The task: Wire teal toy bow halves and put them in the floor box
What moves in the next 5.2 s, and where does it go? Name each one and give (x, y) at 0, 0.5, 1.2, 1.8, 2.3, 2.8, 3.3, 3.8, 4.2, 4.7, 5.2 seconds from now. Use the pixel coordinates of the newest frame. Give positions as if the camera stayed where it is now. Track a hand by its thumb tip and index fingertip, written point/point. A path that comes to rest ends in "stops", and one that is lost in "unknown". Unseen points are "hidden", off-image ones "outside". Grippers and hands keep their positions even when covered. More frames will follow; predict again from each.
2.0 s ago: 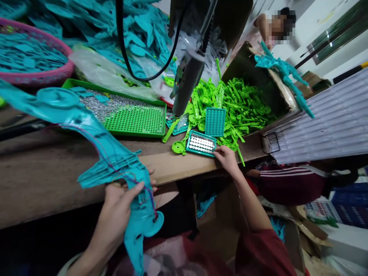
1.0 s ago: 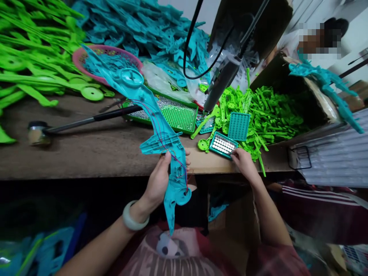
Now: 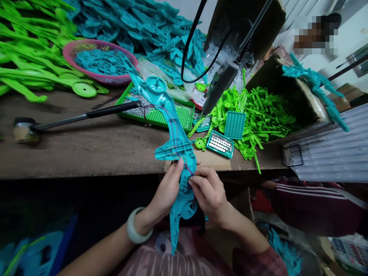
teal toy bow half: (177, 142) (184, 142) (174, 144) (174, 147) (130, 147) (104, 147) (119, 151) (124, 153) (120, 158) (116, 175) (139, 191)
red and blue LED wire harness: (175, 138) (176, 145) (171, 146) (172, 146) (138, 151) (119, 155) (124, 155) (130, 162) (133, 170) (126, 170) (167, 174)
left hand: (185, 157)/(194, 162) (191, 160)/(193, 163) (183, 157)/(193, 162) (181, 161)/(190, 164) (147, 153)/(166, 152) (129, 154)/(151, 156) (143, 156)/(152, 163) (142, 164)/(155, 166) (142, 170)/(153, 171) (143, 185)/(157, 180) (156, 187)/(161, 183)
right hand: (194, 184)/(187, 181) (236, 148)/(235, 149) (222, 159)/(223, 160) (189, 186)/(184, 187) (180, 189)/(183, 182) (165, 209)/(161, 202) (175, 184)/(171, 184) (187, 178)/(182, 178) (187, 183)/(185, 180) (182, 198)/(179, 191) (81, 151)/(84, 156)

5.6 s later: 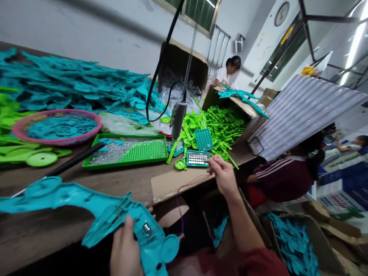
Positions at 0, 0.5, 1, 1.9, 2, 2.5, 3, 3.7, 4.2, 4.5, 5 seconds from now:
teal toy bow half: (106, 210) (129, 194) (135, 195) (135, 195) (135, 195) (135, 195) (130, 194) (126, 210) (135, 232) (142, 231) (147, 234)
red and blue LED wire harness: (187, 186) (215, 178) (191, 193) (188, 196) (189, 192) (186, 227) hidden hidden hidden hidden hidden
left hand: (130, 212)/(142, 212) (153, 200)/(153, 198) (171, 260)/(175, 259) (179, 216)/(179, 208) (188, 219)/(186, 212) (195, 239)/(198, 249) (121, 208)/(126, 202) (132, 211)/(131, 221) (148, 230)/(137, 257) (154, 232)/(152, 247) (166, 239)/(162, 250)
right hand: (209, 161)/(203, 162) (239, 176)/(235, 175) (206, 210)/(200, 213) (237, 181)/(238, 182) (248, 183)/(248, 183) (196, 221)/(181, 204) (168, 195)/(165, 199) (163, 212)/(162, 216) (172, 228)/(171, 232) (172, 228)/(167, 234) (171, 236)/(170, 239)

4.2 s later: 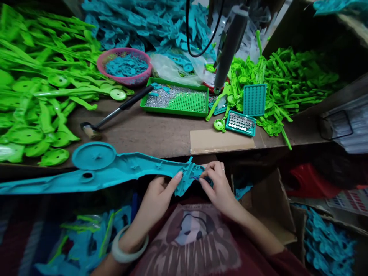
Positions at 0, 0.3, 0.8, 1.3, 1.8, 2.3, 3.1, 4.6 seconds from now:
teal toy bow half: (173, 170) (178, 172) (182, 176) (182, 176) (182, 175) (177, 174) (174, 175) (174, 172)
left hand: (183, 173)/(174, 188) (188, 176)/(186, 186) (197, 186)/(193, 192) (196, 187)/(197, 183) (196, 187)/(196, 180) (189, 183)/(193, 183) (185, 180)/(184, 194) (189, 180)/(189, 177)
right hand: (203, 179)/(202, 181) (203, 179)/(199, 181) (202, 184)/(200, 186) (205, 182)/(203, 186) (200, 182)/(199, 187) (189, 183)/(188, 181) (189, 180)/(189, 185) (179, 172)/(174, 173)

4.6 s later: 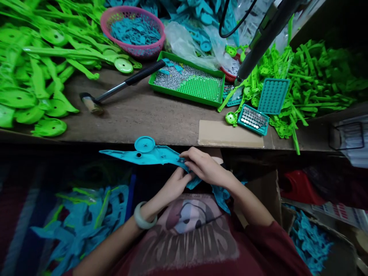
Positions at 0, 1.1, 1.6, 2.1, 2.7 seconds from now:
teal toy bow half: (181, 162) (195, 167) (174, 166) (155, 159) (159, 136)
left hand: (194, 171)/(194, 168) (208, 177)/(206, 177) (185, 174)/(180, 183) (157, 158)/(151, 176) (180, 154)/(182, 164)
right hand: (187, 163)/(181, 163) (183, 161)/(181, 165) (215, 164)/(210, 160) (226, 191)/(223, 191) (156, 149)/(153, 152)

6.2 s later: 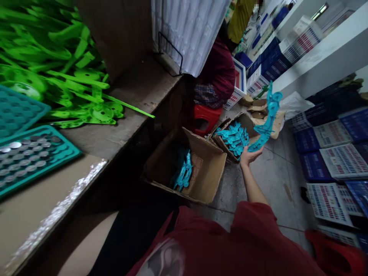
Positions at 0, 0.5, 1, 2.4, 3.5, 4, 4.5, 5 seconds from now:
teal toy bow half: (267, 126) outside hidden hidden hidden hidden hidden hidden
right hand: (246, 148)/(262, 147) (129, 245)/(112, 221) unknown

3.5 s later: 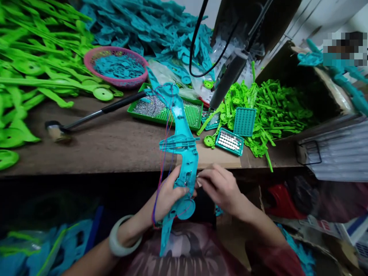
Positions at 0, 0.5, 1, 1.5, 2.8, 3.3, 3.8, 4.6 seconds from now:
teal toy bow half: (184, 142) (187, 143) (184, 142) (176, 139) (182, 142) (173, 147) (159, 154) (168, 150)
red and blue LED wire harness: (163, 157) (167, 168) (169, 166) (163, 163) (171, 163) (158, 168) (141, 171) (185, 150)
left hand: (191, 187)/(193, 173) (191, 177)/(199, 170) (187, 179)/(193, 164) (191, 176)/(190, 168) (188, 177)/(192, 161) (177, 184)/(187, 184) (162, 188)/(173, 185) (171, 168)/(177, 171)
right hand: (202, 180)/(199, 181) (195, 186)/(188, 188) (196, 189)/(188, 184) (248, 143)/(246, 144) (197, 184)/(188, 180) (189, 128)/(195, 134) (120, 110)/(120, 111) (205, 153)/(197, 151)

